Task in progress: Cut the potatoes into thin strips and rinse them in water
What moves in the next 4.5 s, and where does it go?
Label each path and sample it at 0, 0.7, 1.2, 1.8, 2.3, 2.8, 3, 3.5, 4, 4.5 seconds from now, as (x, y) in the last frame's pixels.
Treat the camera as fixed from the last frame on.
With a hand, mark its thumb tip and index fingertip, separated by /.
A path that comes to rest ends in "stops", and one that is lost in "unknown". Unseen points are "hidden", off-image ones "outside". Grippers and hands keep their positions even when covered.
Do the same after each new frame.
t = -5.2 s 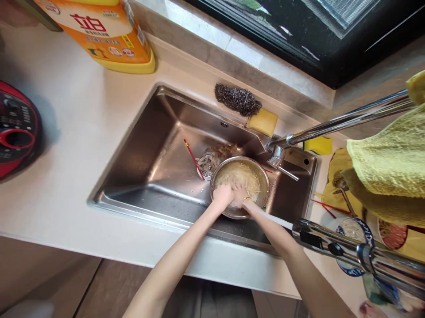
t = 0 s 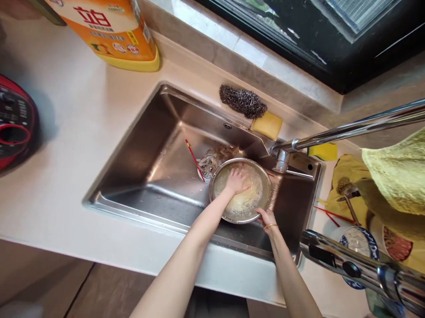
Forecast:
left hand: (250, 185)/(250, 173) (240, 185)/(245, 171) (242, 185)/(246, 171) (243, 186)/(247, 171) (243, 185)/(247, 170) (242, 185)/(246, 170) stops
right hand: (256, 206)/(258, 207) (263, 210)/(267, 213) (264, 213)/(268, 216) (266, 212)/(269, 214) (267, 211)/(269, 213) (266, 209)/(269, 212) (266, 209)/(269, 212) (266, 208)/(269, 211) (264, 206)/(267, 210) (261, 205)/(266, 209)

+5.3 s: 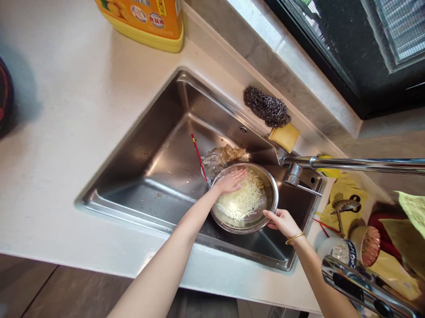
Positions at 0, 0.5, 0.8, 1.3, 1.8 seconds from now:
stainless steel bowl: (244, 198) (243, 197) (243, 197) (250, 206) (275, 235)
shredded potato strips: (241, 195) (241, 194) (241, 195) (245, 205) (265, 234)
left hand: (242, 188)/(248, 174) (241, 187)/(246, 173) (242, 187)/(245, 172) (249, 193)/(252, 180) (270, 217)/(272, 200)
right hand: (261, 211)/(265, 218) (263, 207)/(267, 218) (260, 213)/(262, 217) (273, 223)/(276, 225) unknown

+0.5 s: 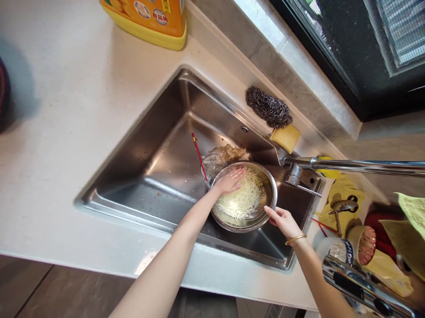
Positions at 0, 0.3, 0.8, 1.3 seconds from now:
stainless steel bowl: (243, 197) (243, 197) (250, 206) (275, 235)
shredded potato strips: (240, 194) (241, 195) (245, 204) (265, 233)
left hand: (241, 187)/(246, 173) (242, 187)/(245, 172) (249, 193)/(252, 180) (270, 217)/(272, 200)
right hand: (264, 207)/(267, 218) (261, 213)/(262, 217) (273, 223)/(276, 225) unknown

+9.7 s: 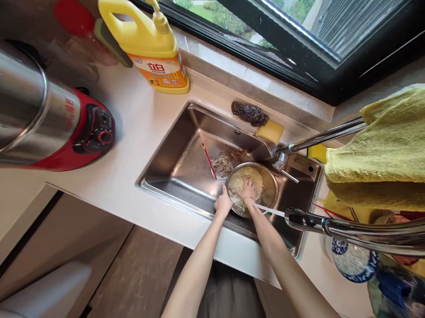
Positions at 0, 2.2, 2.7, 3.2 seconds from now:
stainless steel bowl: (251, 189) (252, 189) (252, 190) (261, 200)
shredded potato strips: (246, 185) (253, 186) (250, 193) (263, 200)
chrome faucet lever: (290, 176) (290, 176) (294, 182) (286, 166)
left hand: (230, 200)/(222, 184) (252, 195)/(254, 194) (235, 192)/(233, 189) (260, 234)/(258, 225)

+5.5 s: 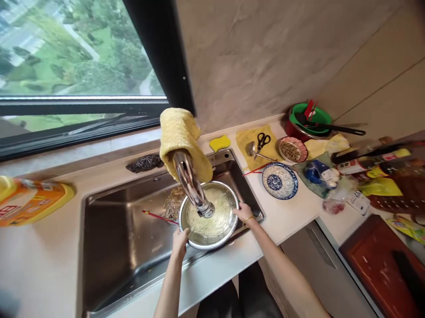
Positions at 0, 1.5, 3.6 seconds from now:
stainless steel bowl: (209, 215) (317, 202) (314, 182)
shredded potato strips: (209, 216) (311, 202) (316, 187)
blue and white patterned plate: (280, 181) (256, 184) (355, 208)
small plastic bag of meat: (333, 206) (333, 206) (362, 180)
left hand: (188, 229)/(188, 228) (242, 195)/(239, 190) (349, 230)/(340, 216)
right hand: (234, 210)/(233, 211) (327, 226)/(328, 229) (385, 192)/(382, 187)

